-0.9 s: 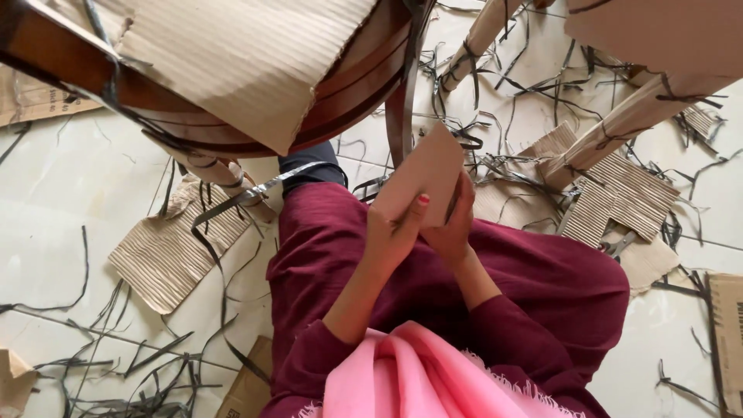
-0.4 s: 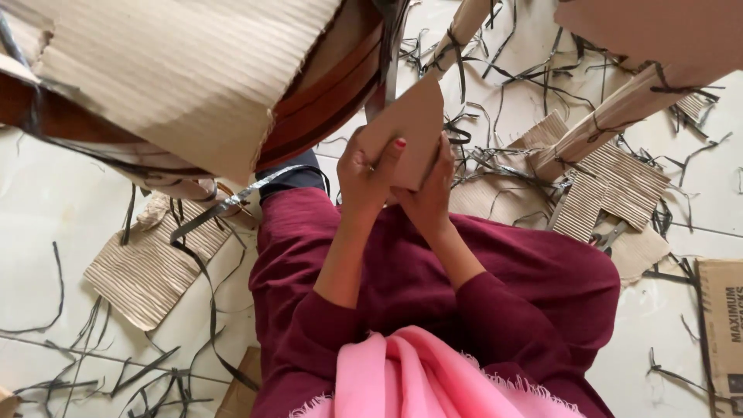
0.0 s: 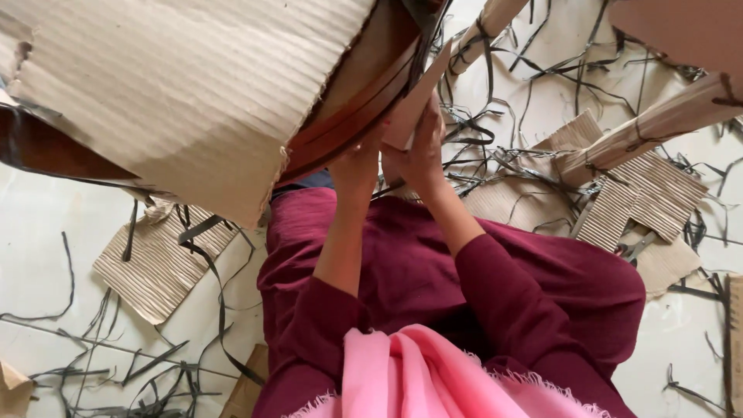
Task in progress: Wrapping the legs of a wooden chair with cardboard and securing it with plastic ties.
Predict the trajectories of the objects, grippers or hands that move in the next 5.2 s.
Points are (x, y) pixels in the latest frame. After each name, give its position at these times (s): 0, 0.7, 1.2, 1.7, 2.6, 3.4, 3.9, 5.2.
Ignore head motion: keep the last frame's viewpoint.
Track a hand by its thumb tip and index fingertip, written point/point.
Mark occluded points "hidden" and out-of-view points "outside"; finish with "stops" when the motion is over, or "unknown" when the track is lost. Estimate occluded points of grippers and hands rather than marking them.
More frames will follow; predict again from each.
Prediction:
small brown cardboard piece: (414, 102) (414, 112) (412, 178) (425, 196) (400, 203) (410, 194) stops
left hand: (385, 121)/(364, 115) (391, 105)/(381, 97) (392, 168)/(383, 161) (387, 181)/(369, 161) (382, 173)/(376, 156) (381, 175)/(379, 153) (388, 177)/(388, 155) (388, 171)/(396, 153)
right hand: (381, 144)/(432, 90) (398, 150)/(411, 114) (388, 210)/(412, 178) (410, 214)/(472, 183) (420, 185)/(426, 166) (384, 201)/(430, 177) (388, 199)/(423, 182) (405, 222)/(420, 200)

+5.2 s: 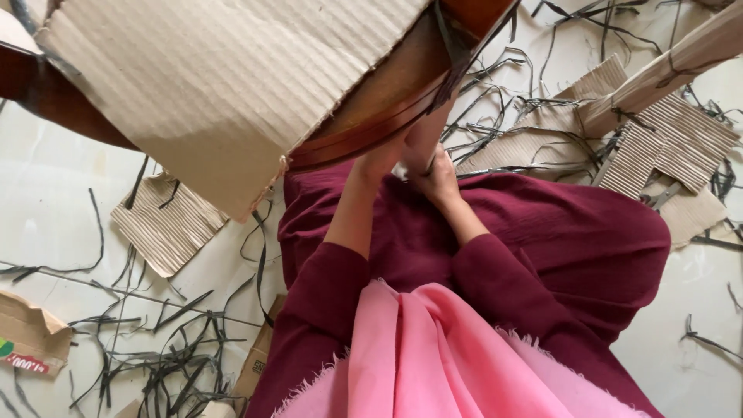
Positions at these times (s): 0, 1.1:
right hand: (419, 170)/(434, 147) (508, 101)/(510, 107)

